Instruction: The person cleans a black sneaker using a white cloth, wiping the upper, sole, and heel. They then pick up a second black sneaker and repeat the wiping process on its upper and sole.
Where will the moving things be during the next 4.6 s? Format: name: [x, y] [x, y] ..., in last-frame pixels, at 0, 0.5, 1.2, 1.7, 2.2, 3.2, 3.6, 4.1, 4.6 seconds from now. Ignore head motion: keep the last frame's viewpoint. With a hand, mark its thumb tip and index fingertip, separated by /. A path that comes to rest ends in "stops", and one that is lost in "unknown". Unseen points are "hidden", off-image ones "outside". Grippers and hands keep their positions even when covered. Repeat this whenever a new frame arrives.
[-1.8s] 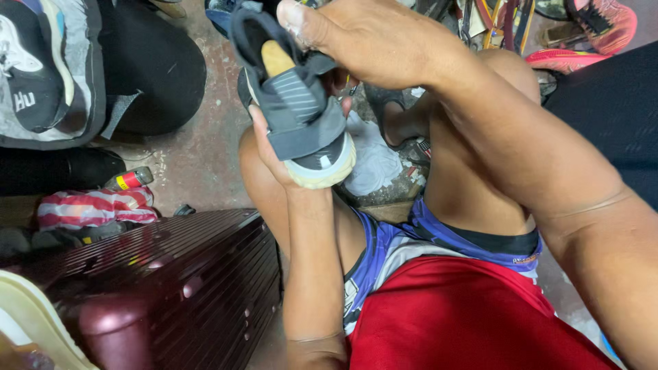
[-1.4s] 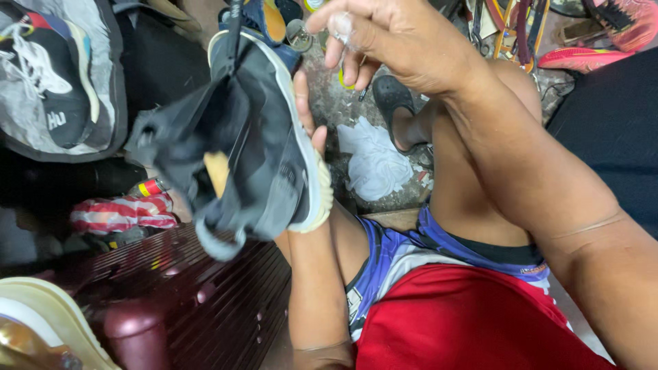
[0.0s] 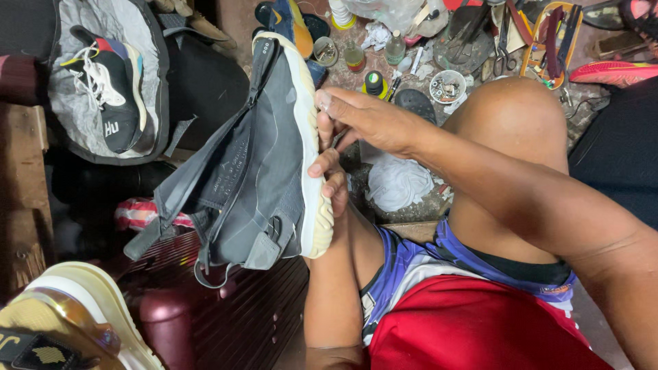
dark gray high-top sneaker with cream sole: [257, 170] [283, 141] [308, 117] [310, 104] [307, 110] [301, 123] [307, 119] [302, 115] [295, 113]
left hand: [284, 155]/[314, 115] [299, 133]/[290, 104] [279, 148]/[300, 119] [280, 147]/[297, 119] [280, 145]/[299, 120] [271, 144]/[294, 117] [276, 137]/[296, 111] [273, 143]/[296, 113] [266, 150]/[286, 114]
right hand: [326, 101]/[307, 108] [317, 149]/[307, 80] [333, 91]/[332, 47] [352, 56]/[350, 49] [344, 70]/[341, 58] [337, 102]/[334, 66] [343, 98]/[342, 67] [345, 96]/[341, 60] [360, 105]/[341, 60]

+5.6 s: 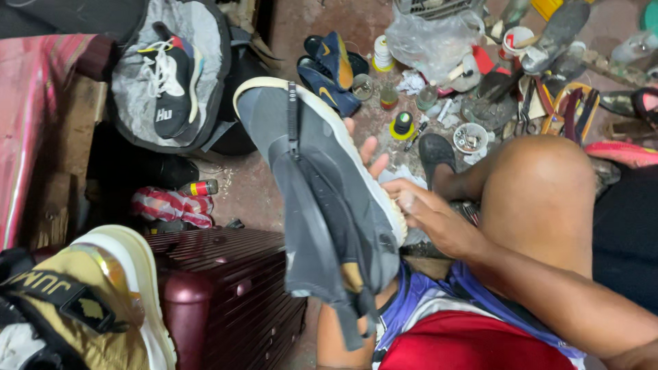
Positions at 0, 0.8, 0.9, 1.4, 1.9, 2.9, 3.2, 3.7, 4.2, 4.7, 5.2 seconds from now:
dark gray high-top sneaker with cream sole: [324, 195] [341, 185] [344, 183] [361, 135] [360, 130] [365, 138] [369, 130] [368, 127] [383, 133] [389, 130] [388, 116]
left hand: [306, 159]/[337, 124] [334, 134]/[363, 121] [330, 147]/[357, 124] [361, 230]/[318, 182] [352, 211]/[326, 178] [369, 211]/[332, 178] [378, 210]/[330, 180] [375, 200]/[332, 168] [382, 170]/[358, 151] [399, 168]/[363, 143] [396, 196]/[374, 178]
right hand: [406, 194]/[379, 187] [408, 212]/[373, 178] [409, 209]/[375, 174] [412, 177]/[399, 151] [414, 174]/[403, 149] [421, 171]/[406, 149] [430, 168]/[404, 146] [429, 162]/[404, 144] [425, 145]/[392, 148] [426, 146]/[394, 147] [442, 156]/[408, 143]

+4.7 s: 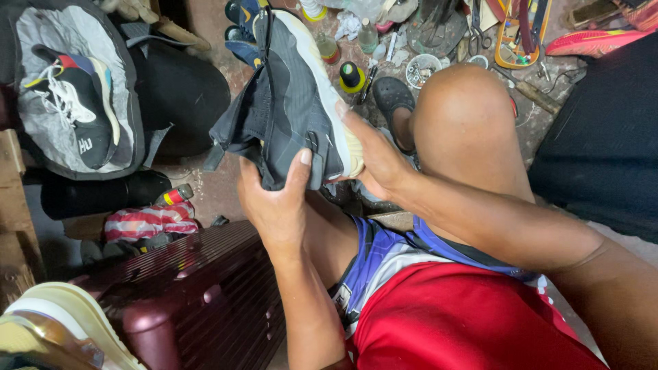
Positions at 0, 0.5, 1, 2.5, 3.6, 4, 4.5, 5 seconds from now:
dark gray high-top sneaker with cream sole: [296, 108] [293, 92] [281, 104] [270, 166] [263, 168] [272, 161] [257, 164] [259, 161]
left hand: [308, 152]/[268, 132] [275, 201]/[244, 189] [302, 208]/[286, 213] [320, 229]/[321, 215] [303, 220]/[311, 211] [252, 229]/[220, 243] [234, 180]/[223, 179] [234, 196]/[221, 185]
right hand: [344, 114]/[317, 121] [359, 122]/[328, 114] [358, 166]/[341, 87] [326, 212]/[296, 137] [316, 193]/[295, 140] [326, 169]/[307, 142] [321, 158]/[301, 154] [317, 173]/[302, 150]

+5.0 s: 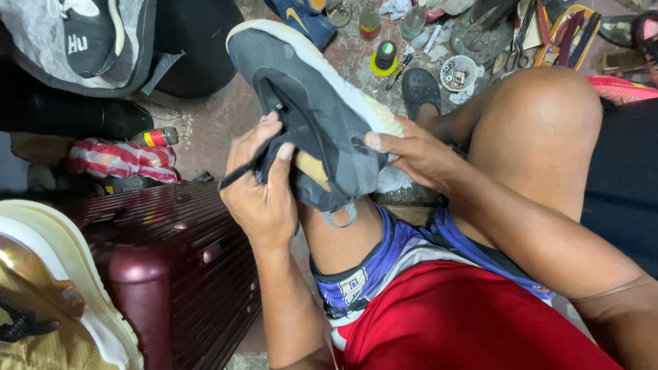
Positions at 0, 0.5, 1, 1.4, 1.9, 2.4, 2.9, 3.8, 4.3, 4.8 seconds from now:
dark gray high-top sneaker with cream sole: [314, 113] [308, 127] [313, 118] [329, 86] [354, 67] [355, 83] [325, 100] [246, 174] [242, 137] [239, 136]
left hand: [287, 143]/[273, 128] [289, 191]/[274, 162] [290, 182]/[280, 152] [404, 256]/[329, 170] [345, 240]/[330, 185] [363, 215]/[344, 186] [266, 182]/[267, 121] [214, 217]/[238, 171] [222, 153]/[236, 131] [220, 143]/[229, 130]
right hand: [371, 142]/[349, 116] [377, 134]/[353, 117] [385, 129]/[354, 112] [415, 115]/[355, 113] [438, 112]/[366, 123] [436, 102]/[368, 114] [392, 140]/[333, 143] [374, 172]/[359, 101] [407, 154]/[385, 99] [445, 159]/[421, 99]

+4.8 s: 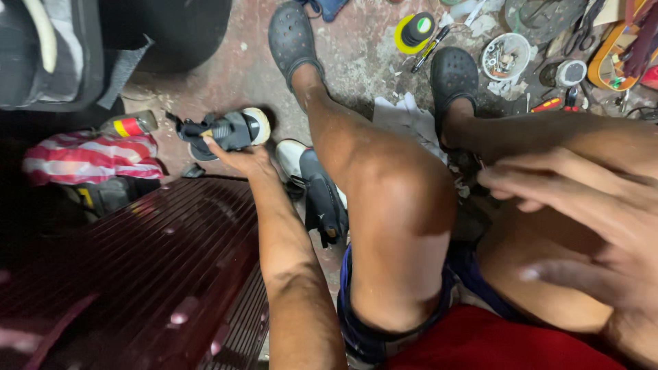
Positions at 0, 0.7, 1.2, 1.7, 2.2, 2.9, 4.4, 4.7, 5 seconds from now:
dark gray high-top sneaker with cream sole: [224, 132] [229, 200] stops
dark gray soleless sneaker with red edge: [323, 195] [323, 195] [314, 182] [294, 179] [256, 181] outside [359, 251] [343, 324] [328, 280]
left hand: [201, 140]/[212, 119] [265, 149]/[255, 153] [332, 209]/[296, 192] [314, 201]/[273, 185] [262, 204]/[260, 177] outside/[290, 229] [358, 257]/[355, 238] [352, 281]/[346, 253] [363, 289]/[356, 266]
right hand: [514, 271]/[489, 171] [549, 277]/[510, 172] [494, 249]/[462, 167] [482, 266]/[452, 192] [463, 267]/[428, 192] [436, 332]/[384, 167] [418, 300]/[437, 180] [423, 341]/[419, 193] [390, 305]/[389, 206]

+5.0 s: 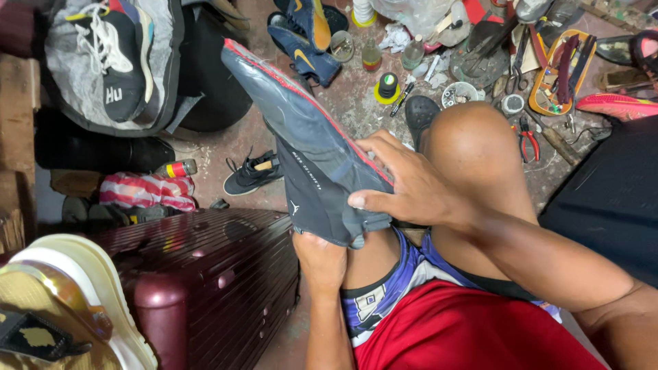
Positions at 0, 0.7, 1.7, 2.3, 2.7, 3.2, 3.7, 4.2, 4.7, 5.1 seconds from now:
dark gray soleless sneaker with red edge: [311, 149] [320, 151] [356, 156] [383, 188] [404, 181] [403, 178] [406, 172] [443, 173] [436, 172] [412, 159]
left hand: [345, 214]/[341, 202] [344, 216]/[347, 214] [352, 217]/[283, 208] [397, 188]/[374, 183] [393, 180]/[365, 167] [408, 229]/[380, 191] [382, 204]/[373, 185] [385, 202]/[396, 183] [403, 202]/[412, 174] [379, 177]/[382, 157]
right hand: [356, 201]/[353, 148] [358, 198]/[350, 153] [402, 166]/[375, 172] [426, 207]/[417, 152] [447, 178]/[436, 165] [444, 187]/[440, 173] [444, 183]/[443, 170] [508, 166]/[503, 151] [518, 168]/[515, 137] [442, 221]/[476, 167]

